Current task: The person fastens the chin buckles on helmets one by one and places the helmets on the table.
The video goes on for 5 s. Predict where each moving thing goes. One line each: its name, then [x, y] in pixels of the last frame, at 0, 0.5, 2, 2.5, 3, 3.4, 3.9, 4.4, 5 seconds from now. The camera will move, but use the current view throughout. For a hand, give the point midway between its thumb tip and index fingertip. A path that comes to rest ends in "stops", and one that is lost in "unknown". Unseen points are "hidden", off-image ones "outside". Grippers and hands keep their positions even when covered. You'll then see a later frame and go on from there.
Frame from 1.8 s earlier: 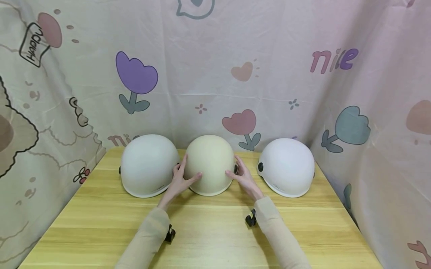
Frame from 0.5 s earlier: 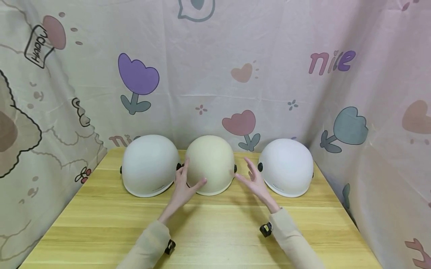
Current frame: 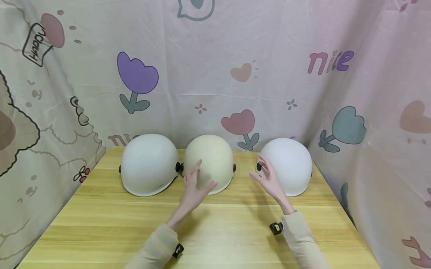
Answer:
white helmet: [285, 167] [285, 167] [283, 166] [280, 168] [278, 169] [275, 174] [275, 175] [275, 181] [275, 182]
left hand: [204, 172] [225, 175] [253, 172] [251, 171] [251, 172] [249, 174] [251, 174] [248, 176] [252, 174]
right hand: [252, 164] [270, 162] [289, 157] [289, 155] [284, 156] [282, 158] [279, 157] [278, 160] [276, 164]

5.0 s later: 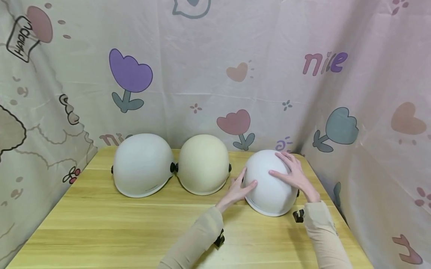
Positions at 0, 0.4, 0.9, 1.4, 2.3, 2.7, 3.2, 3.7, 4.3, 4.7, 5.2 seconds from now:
white helmet: [271, 182] [270, 183] [268, 183] [268, 182] [268, 181] [269, 179] [270, 178] [269, 176] [266, 175] [264, 173] [262, 171]
left hand: [247, 174] [247, 174] [244, 173] [243, 171] [242, 168] [243, 167] [245, 165] [245, 159] [248, 156] [246, 155] [242, 158]
right hand: [272, 164] [273, 164] [275, 164] [277, 163] [278, 161] [279, 160] [280, 160] [280, 159] [274, 160] [267, 160] [271, 156]

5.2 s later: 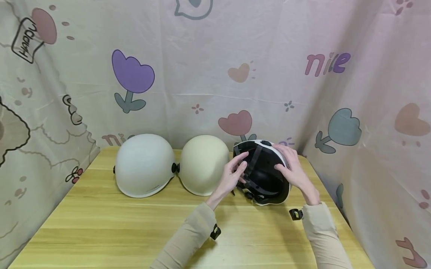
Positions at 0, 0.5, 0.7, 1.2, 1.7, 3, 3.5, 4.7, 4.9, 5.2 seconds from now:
white helmet: [263, 172] [265, 171] [265, 171] [269, 172] [268, 171] [268, 175] stops
left hand: [243, 159] [238, 167] [239, 169] [242, 178] [241, 182] [236, 177] [236, 173] [240, 169] stops
right hand: [272, 156] [276, 157] [276, 157] [283, 156] [286, 156] [288, 172] [287, 175] [281, 170] [277, 170] [268, 171]

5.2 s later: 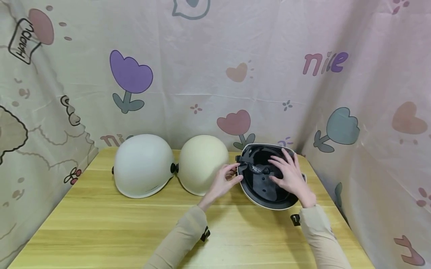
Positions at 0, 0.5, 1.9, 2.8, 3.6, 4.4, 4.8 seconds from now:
right hand: [267, 171] [263, 182] [262, 175] [269, 173] [267, 171] [269, 172] [268, 167]

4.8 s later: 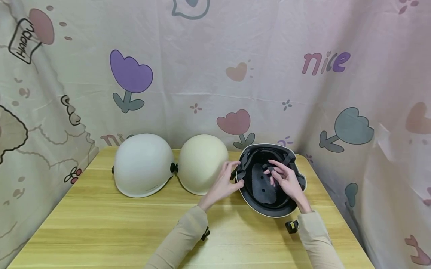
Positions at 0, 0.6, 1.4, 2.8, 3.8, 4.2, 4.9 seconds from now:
left hand: [238, 173] [238, 174] [237, 173] [236, 173] [229, 160] [241, 166] [260, 182]
right hand: [267, 167] [267, 170] [269, 166] [264, 172] [276, 171] stops

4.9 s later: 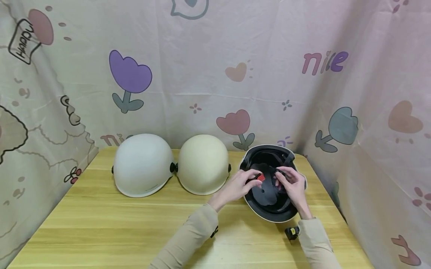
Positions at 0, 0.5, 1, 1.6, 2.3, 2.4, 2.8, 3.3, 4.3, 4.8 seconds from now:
left hand: [259, 182] [255, 181] [252, 182] [253, 184] [254, 187] [254, 187] [253, 187] [252, 186] [250, 178] [242, 179]
right hand: [275, 173] [270, 173] [269, 175] [266, 177] [263, 180] [263, 180] [262, 181] [260, 181] [261, 178] [270, 173]

